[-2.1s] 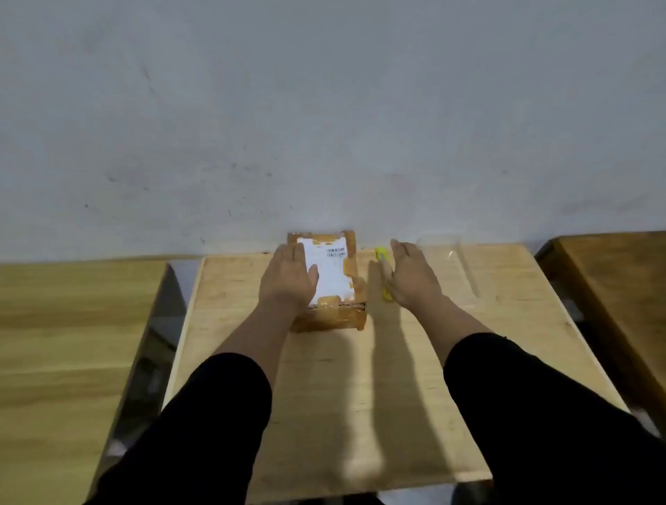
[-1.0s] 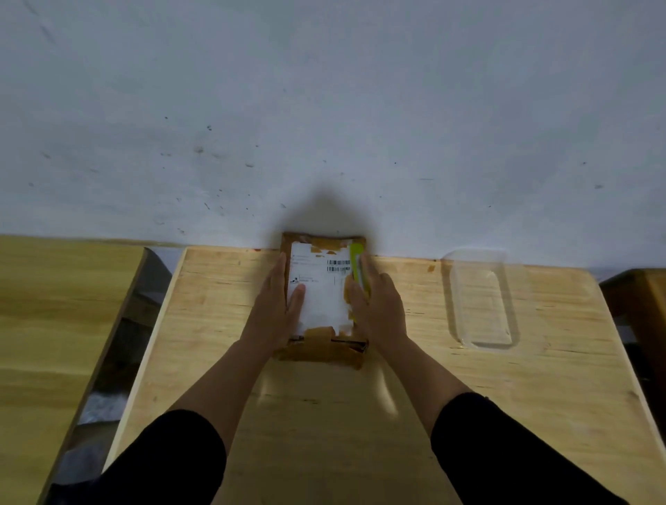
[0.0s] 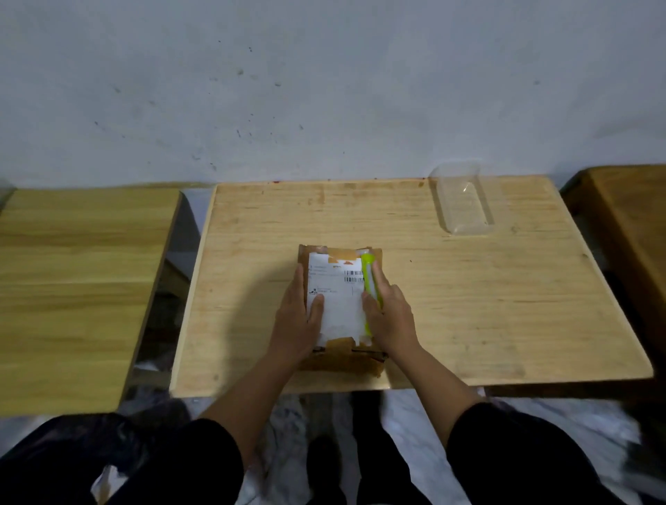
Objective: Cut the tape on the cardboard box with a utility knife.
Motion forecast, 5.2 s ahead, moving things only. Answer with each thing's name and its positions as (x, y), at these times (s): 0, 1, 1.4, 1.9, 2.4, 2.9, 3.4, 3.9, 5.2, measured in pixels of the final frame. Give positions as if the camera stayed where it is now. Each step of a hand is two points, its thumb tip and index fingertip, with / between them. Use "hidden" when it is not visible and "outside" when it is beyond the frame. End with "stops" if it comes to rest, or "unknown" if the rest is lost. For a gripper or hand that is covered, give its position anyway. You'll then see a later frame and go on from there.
cardboard box: (339, 304) (341, 321) stops
yellow-green utility knife: (369, 285) (382, 305) (379, 301) (379, 259) (359, 249) (359, 248) (354, 248) (372, 251) (407, 329)
left hand: (320, 293)/(297, 261) (319, 305)/(298, 271) (319, 305)/(297, 271) (321, 294)/(302, 258) (327, 292)/(303, 259) (321, 293)/(300, 260) (321, 291)/(302, 254) (323, 291)/(303, 257) (322, 317)/(303, 279)
right hand: (362, 289)/(375, 257) (383, 322)/(387, 286) (381, 309)/(383, 288) (394, 265)/(382, 245) (376, 245)/(358, 239) (375, 241)/(356, 235) (371, 240)/(351, 235) (384, 242)/(363, 240) (422, 341)/(414, 320)

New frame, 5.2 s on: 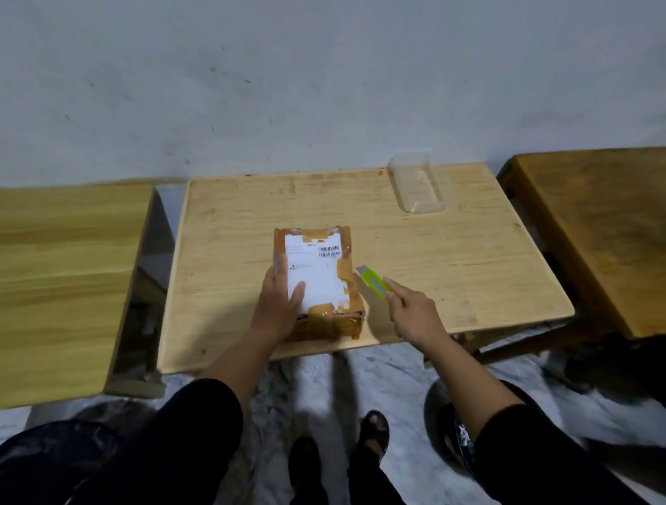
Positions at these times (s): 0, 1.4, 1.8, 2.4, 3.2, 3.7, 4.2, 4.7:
yellow-green utility knife: (376, 283) (377, 290) (382, 296) (383, 286) (324, 313) (347, 316) (367, 285) (358, 284)
right hand: (389, 289)/(381, 275) (393, 291)/(379, 280) (398, 296)/(383, 285) (399, 284)/(385, 274) (344, 303)/(324, 296) (365, 305)/(345, 300) (382, 283)/(369, 272) (365, 295)/(361, 274)

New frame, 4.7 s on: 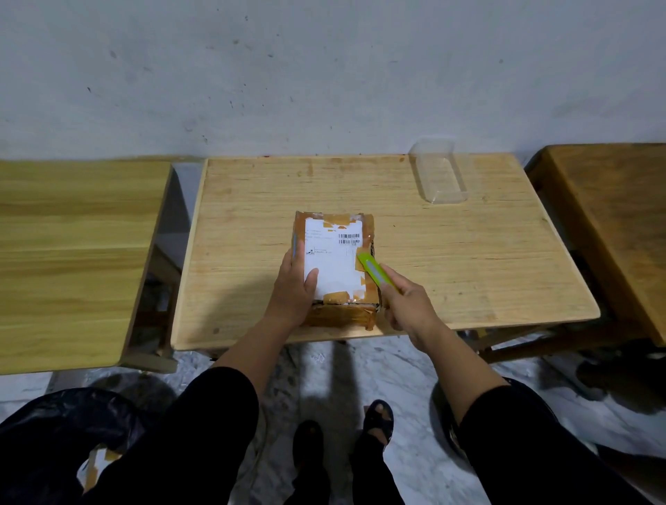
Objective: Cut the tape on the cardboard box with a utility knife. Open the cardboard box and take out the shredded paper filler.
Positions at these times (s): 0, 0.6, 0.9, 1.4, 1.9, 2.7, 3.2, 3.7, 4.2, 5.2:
cardboard box: (335, 267) (335, 266) (333, 267) (337, 265) (338, 261) (335, 264) (344, 253) (344, 253) (344, 239) (341, 231)
yellow-green utility knife: (375, 271) (379, 279) (383, 281) (396, 205) (383, 176) stops
left hand: (312, 269)/(298, 239) (312, 268)/(298, 238) (309, 266)/(298, 237) (315, 251)/(299, 223) (318, 252)/(298, 226) (330, 281)/(307, 239) (320, 254)/(304, 232) (329, 282)/(305, 241) (329, 280)/(300, 234) (347, 258)/(332, 222)
right hand: (382, 282)/(378, 261) (386, 294)/(383, 266) (387, 291)/(391, 271) (398, 210)/(404, 202) (383, 179)/(389, 173) (360, 223)/(354, 215) (375, 281)/(397, 260) (392, 229)/(403, 213) (365, 225)/(375, 205) (346, 262)/(340, 225)

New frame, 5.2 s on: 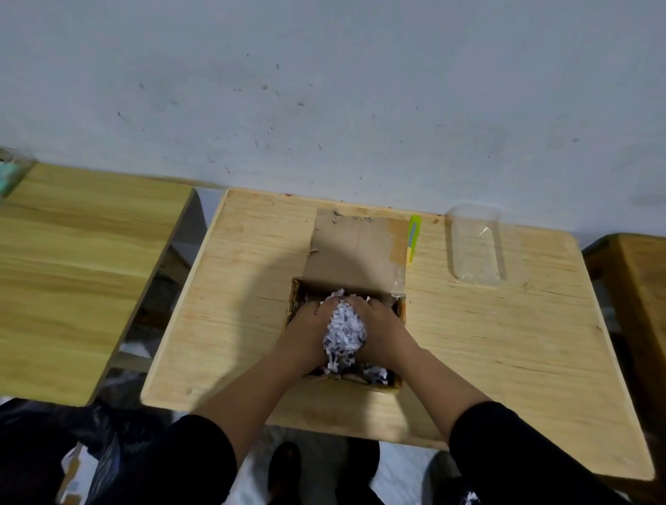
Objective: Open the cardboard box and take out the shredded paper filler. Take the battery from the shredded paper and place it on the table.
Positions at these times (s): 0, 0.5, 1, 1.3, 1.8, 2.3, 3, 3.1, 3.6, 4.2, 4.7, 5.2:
cardboard box: (352, 292) (352, 292) (352, 292) (352, 292) (352, 292) (352, 292) (357, 313) (350, 313) (352, 305) (344, 307) (329, 308) (329, 308)
shredded white paper filler: (344, 333) (350, 326) (422, 294) (510, 339) (500, 358) (516, 373) (511, 384) (511, 384) (511, 384) (511, 384) (511, 384) (515, 369)
left hand: (346, 337)/(338, 290) (354, 329)/(349, 289) (414, 311)/(424, 229) (503, 356)/(500, 278) (489, 365)/(467, 313) (477, 369)/(463, 318) (322, 356)/(292, 319) (316, 358)/(279, 325) (309, 357)/(277, 327) (303, 358)/(276, 330) (411, 376)/(407, 348) (470, 353)/(464, 330)
right hand: (343, 343)/(347, 295) (347, 351)/(346, 287) (418, 328)/(422, 243) (495, 367)/(497, 285) (488, 376)/(491, 317) (501, 380)/(516, 314) (422, 345)/(417, 313) (395, 340)/(389, 308) (325, 351)/(323, 321) (337, 332)/(340, 328) (463, 350)/(457, 330) (519, 364)/(508, 347)

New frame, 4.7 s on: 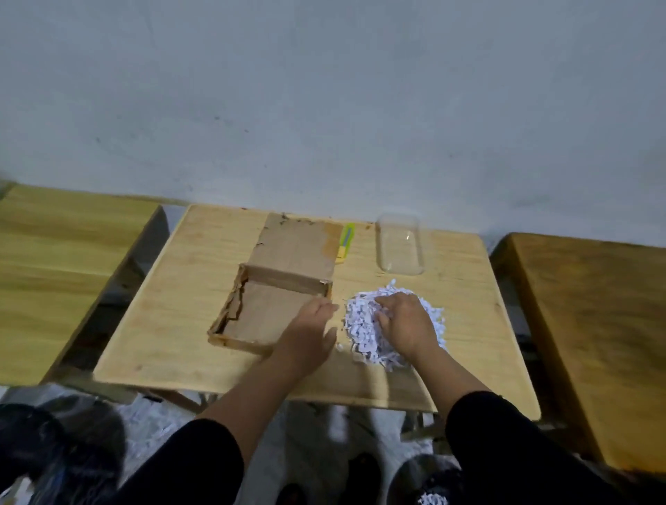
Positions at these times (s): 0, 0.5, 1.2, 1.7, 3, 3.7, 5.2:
shredded white paper filler: (383, 325) (412, 319) (421, 306) (413, 310) (412, 309) (404, 318) (404, 318)
battery bundle with green wrap: hidden hidden hidden (403, 324) (403, 324) (402, 325) (456, 299)
left hand: (333, 331)/(334, 313) (389, 320)/(386, 304) (402, 307)/(397, 278) (389, 302)/(375, 281) (381, 310)/(386, 301) (380, 330)/(380, 313) (384, 328)/(384, 309)
right hand: (378, 312)/(376, 299) (428, 328)/(421, 316) (421, 309)/(422, 294) (420, 301)/(427, 286) (430, 313)/(417, 309) (423, 335)/(416, 311) (465, 317)/(476, 303)

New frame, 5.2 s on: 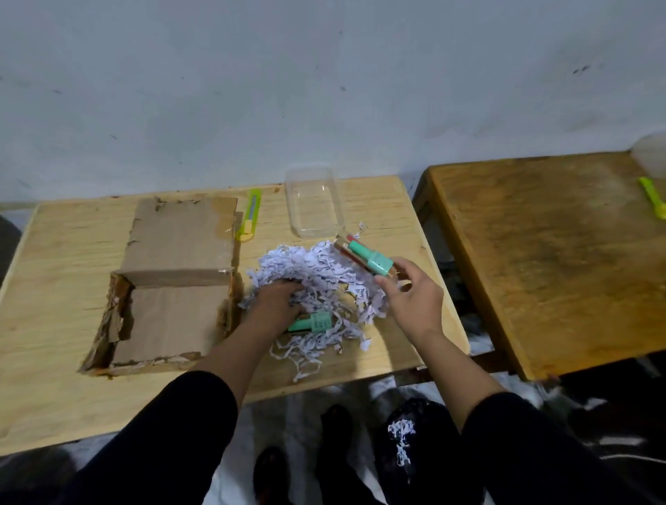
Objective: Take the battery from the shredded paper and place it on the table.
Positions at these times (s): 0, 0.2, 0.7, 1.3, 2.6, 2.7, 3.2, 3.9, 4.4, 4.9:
shredded white paper filler: (317, 289) (317, 289) (317, 289) (317, 289) (317, 289) (317, 289) (317, 289) (317, 289) (332, 290) (332, 291)
battery bundle with green wrap: (367, 258) (390, 231) (381, 206) (376, 202) stops
battery bundle with green wrap: (314, 323) (314, 323) (314, 323) (314, 323) (314, 314) (315, 312) (387, 235) (383, 220) stops
left hand: (303, 304)/(302, 282) (306, 306)/(304, 282) (306, 307)/(306, 285) (304, 299)/(305, 283) (299, 320)/(302, 298) (302, 324)/(299, 292) (309, 328)/(301, 289) (304, 321)/(301, 296) (318, 320)/(301, 252) (321, 312)/(317, 254)
right hand: (377, 277)/(388, 257) (395, 247)/(411, 237) (386, 212)/(396, 207) (386, 223)/(392, 214) (332, 320)/(331, 303) (338, 318)/(336, 301) (397, 254)/(410, 242) (393, 232)/(408, 229) (366, 298)/(373, 249) (348, 297)/(339, 247)

